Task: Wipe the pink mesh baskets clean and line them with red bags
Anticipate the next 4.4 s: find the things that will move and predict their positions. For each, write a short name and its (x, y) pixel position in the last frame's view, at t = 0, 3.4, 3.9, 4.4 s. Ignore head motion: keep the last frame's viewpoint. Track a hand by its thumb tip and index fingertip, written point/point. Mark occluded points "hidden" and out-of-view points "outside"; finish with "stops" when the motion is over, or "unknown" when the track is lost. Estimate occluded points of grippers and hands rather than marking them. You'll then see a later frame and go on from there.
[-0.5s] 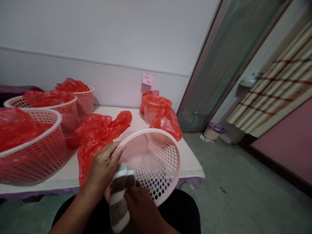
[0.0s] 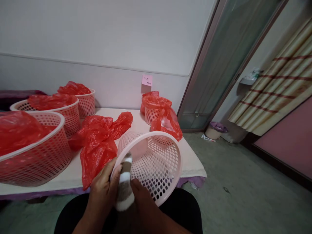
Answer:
pink mesh basket: (146, 166) hidden hidden (133, 159)
brown and white striped cloth: (125, 183) hidden (134, 171) (208, 183)

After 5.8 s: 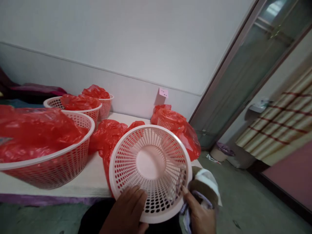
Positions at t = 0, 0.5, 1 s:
pink mesh basket: (150, 172) (136, 169) (153, 169)
brown and white striped cloth: (202, 192) (190, 181) (182, 175)
left hand: (149, 218)/(148, 197) (146, 217)/(143, 207) (150, 191)/(149, 189)

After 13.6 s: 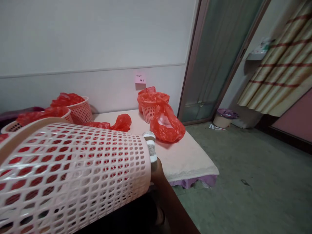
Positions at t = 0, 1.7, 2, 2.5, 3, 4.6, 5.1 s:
pink mesh basket: hidden (191, 157) (195, 148) (181, 135) (176, 137) stops
brown and white striped cloth: (151, 150) hidden (142, 152) stops
red plastic bag: hidden (126, 143) (126, 143) (126, 143) (126, 143) (117, 133) (106, 138)
right hand: (142, 163)/(144, 158) (199, 185)/(203, 180) (192, 179)/(201, 169) (185, 159)/(187, 154) (182, 161)/(184, 158) unknown

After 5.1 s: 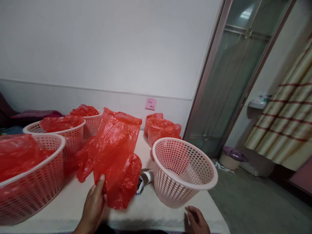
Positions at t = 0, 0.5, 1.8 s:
red plastic bag: (117, 158) (154, 177) (190, 130)
left hand: (108, 175)/(112, 175) (137, 222)/(132, 207) (185, 172)/(187, 178)
right hand: (187, 212)/(187, 210) outside/(157, 207) (195, 158)/(192, 149)

